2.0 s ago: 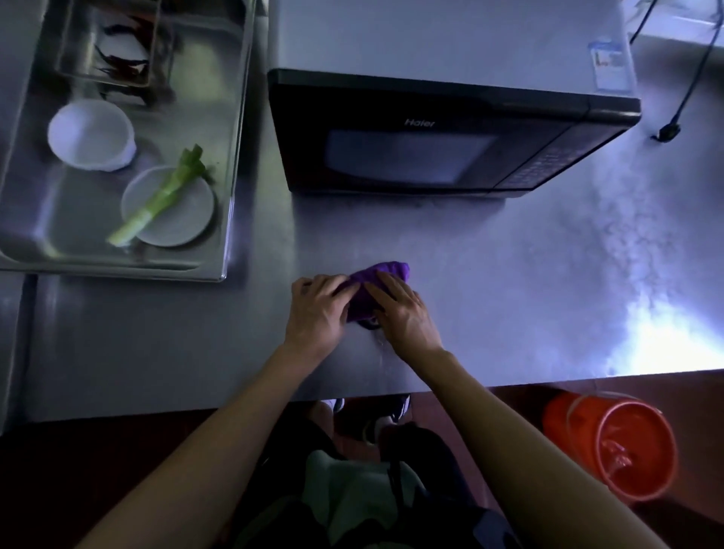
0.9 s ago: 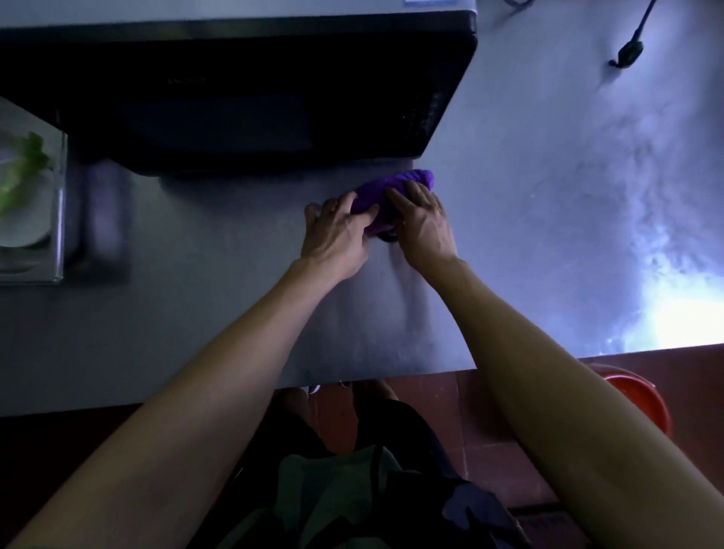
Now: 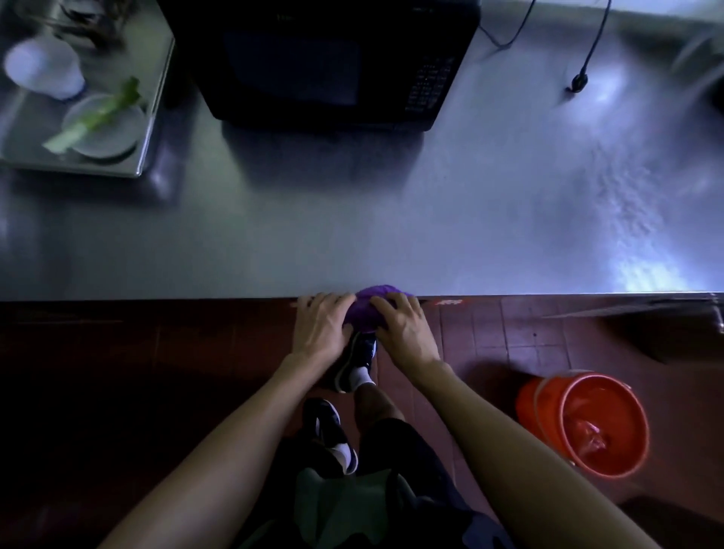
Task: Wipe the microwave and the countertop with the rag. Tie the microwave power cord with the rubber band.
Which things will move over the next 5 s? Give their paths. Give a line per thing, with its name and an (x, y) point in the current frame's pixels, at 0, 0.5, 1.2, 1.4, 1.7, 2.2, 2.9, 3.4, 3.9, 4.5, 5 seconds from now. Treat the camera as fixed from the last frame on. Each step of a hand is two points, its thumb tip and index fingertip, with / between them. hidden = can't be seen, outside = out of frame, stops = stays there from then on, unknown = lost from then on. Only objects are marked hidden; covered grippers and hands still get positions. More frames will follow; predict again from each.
purple rag: (368, 308) (435, 323) (669, 340) (684, 344) (703, 319) outside outside outside outside stops
left hand: (345, 329)/(349, 304) (412, 342)/(428, 318) (678, 348)/(706, 337) (696, 348)/(723, 339) (721, 316)/outside outside outside outside (682, 198)/(666, 185) (570, 202)/(553, 182) (559, 134)/(541, 118)
right hand: (384, 326)/(376, 298) (453, 358)/(457, 327) (703, 384)/outside (717, 384)/outside outside outside outside outside (719, 205)/(712, 184) (636, 191)/(629, 158) (599, 139)/(595, 109)

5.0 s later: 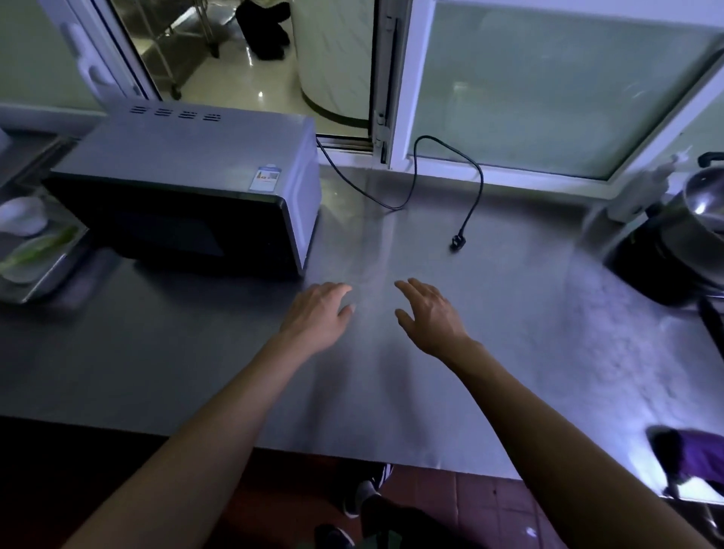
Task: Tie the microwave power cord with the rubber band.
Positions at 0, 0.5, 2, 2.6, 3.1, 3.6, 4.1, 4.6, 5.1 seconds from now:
black power cord: (430, 137) (430, 137) (427, 162) (442, 161) (419, 123) (388, 70) (408, 72) (427, 113) (428, 142)
left hand: (352, 304)/(347, 286) (382, 254)/(378, 242) (394, 194)/(394, 189) (383, 210)/(385, 202) (369, 186)/(367, 165) (358, 155)/(348, 119) (413, 154)/(402, 113) (409, 147)/(405, 157) (398, 179)/(395, 190)
right hand: (399, 310)/(401, 281) (427, 251)/(429, 231) (432, 154)/(432, 157) (446, 156)/(442, 156) (426, 121)/(422, 121) (384, 64)/(380, 56) (412, 61)/(409, 56) (451, 70)/(447, 63) (434, 61)/(444, 45)

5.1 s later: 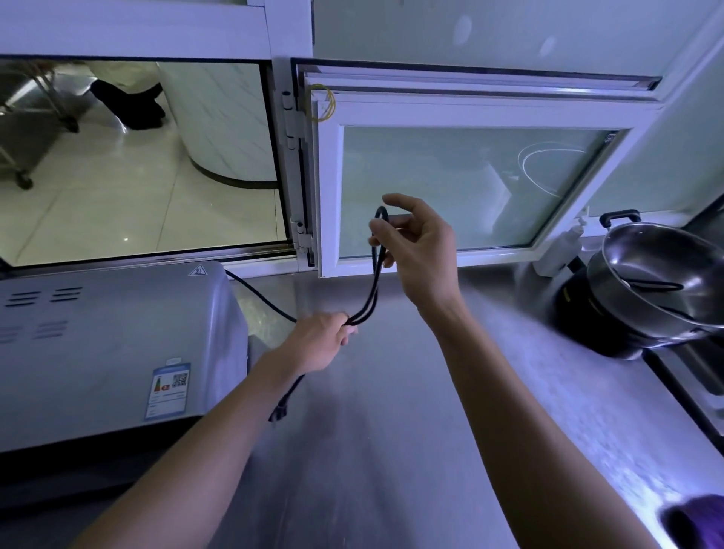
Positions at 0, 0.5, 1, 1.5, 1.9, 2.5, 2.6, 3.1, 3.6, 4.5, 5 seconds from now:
black power cord: (374, 277) (360, 302) (346, 320) (344, 330) (338, 302) (308, 277) (307, 278) (297, 267) (295, 228) (275, 176) (276, 196)
yellow rubber band: (324, 103) (324, 103) (324, 103) (324, 103) (324, 103) (324, 103) (324, 103) (324, 103) (324, 103) (319, 104) (321, 136)
left hand: (347, 321)/(346, 332) (340, 340)/(334, 352) (338, 331)/(335, 348) (338, 334)/(332, 343) (322, 315)/(323, 317) (316, 294)/(313, 281) (318, 298)/(315, 284) (302, 283)/(308, 297) (297, 242)/(297, 264) (280, 184)/(283, 206) (279, 209)/(284, 226)
right hand: (376, 223)/(382, 202) (406, 246)/(415, 228) (384, 331)/(350, 302) (356, 331)/(360, 324) (369, 300)/(369, 302) (335, 253)/(328, 265) (333, 248)/(323, 261) (326, 232)/(317, 244) (328, 197)/(321, 194) (328, 99)/(326, 102) (328, 120)/(326, 126)

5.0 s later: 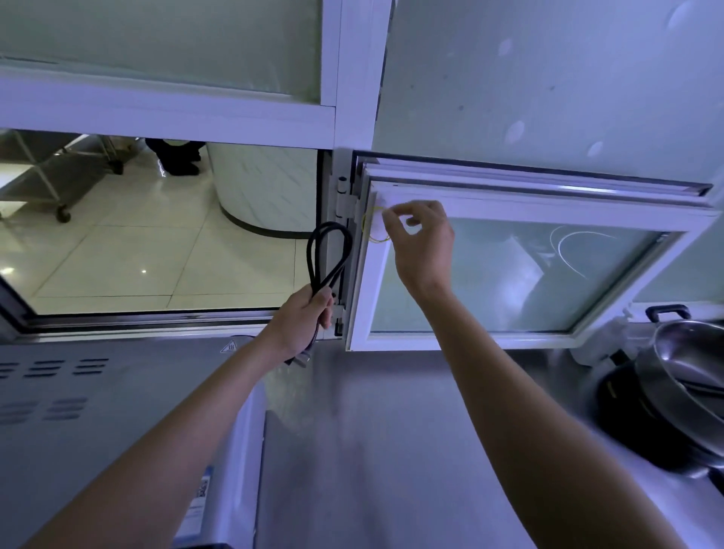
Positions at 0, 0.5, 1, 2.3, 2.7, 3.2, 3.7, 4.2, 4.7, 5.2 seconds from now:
black power cord: (322, 277) (338, 354) (337, 365) (343, 387) (345, 386) (341, 394) (348, 387) (349, 375) (348, 368) (351, 347)
yellow rubber band: (379, 226) (403, 359) (403, 381) (368, 360) (368, 359) (374, 357) (381, 365) (371, 366) (371, 355) (346, 348)
left hand: (323, 290)/(328, 309) (339, 367)/(337, 388) (337, 376)/(331, 401) (344, 396)/(339, 407) (342, 395)/(349, 396) (348, 404)/(343, 404) (341, 394)/(346, 407) (345, 381)/(348, 393) (349, 374)/(351, 387) (350, 356)/(364, 359)
right hand: (388, 212)/(386, 217) (411, 354)/(408, 364) (412, 384)/(400, 386) (365, 379)/(371, 340) (365, 376)/(368, 354) (373, 366)/(371, 358) (372, 374)/(376, 361) (360, 360)/(371, 345) (358, 351)/(364, 346) (345, 358)/(351, 357)

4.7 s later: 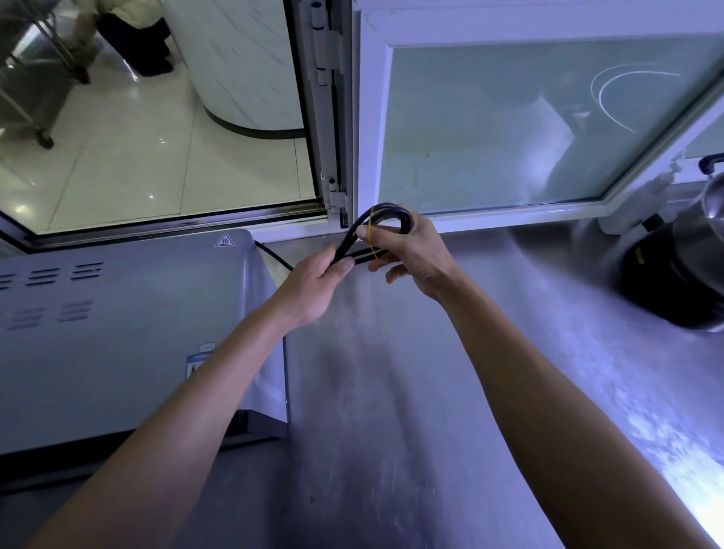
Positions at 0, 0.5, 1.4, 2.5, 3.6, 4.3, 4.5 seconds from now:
black power cord: (348, 249) (351, 227) (321, 229) (343, 251) (373, 279) (371, 285) (371, 286)
yellow rubber band: (372, 233) (344, 228) (340, 262) (357, 266) (385, 286) (374, 285) (374, 286)
left hand: (351, 256)/(355, 270) (350, 237)/(367, 239) (322, 240)/(323, 259) (337, 261)/(338, 276) (366, 277)/(356, 285) (364, 286)/(358, 290) (362, 287)/(358, 290)
right hand: (356, 228)/(365, 225) (344, 238)/(352, 239) (361, 304)/(358, 293) (404, 236)/(377, 235) (388, 262)/(386, 270) (385, 278)/(386, 278) (388, 282)/(390, 287)

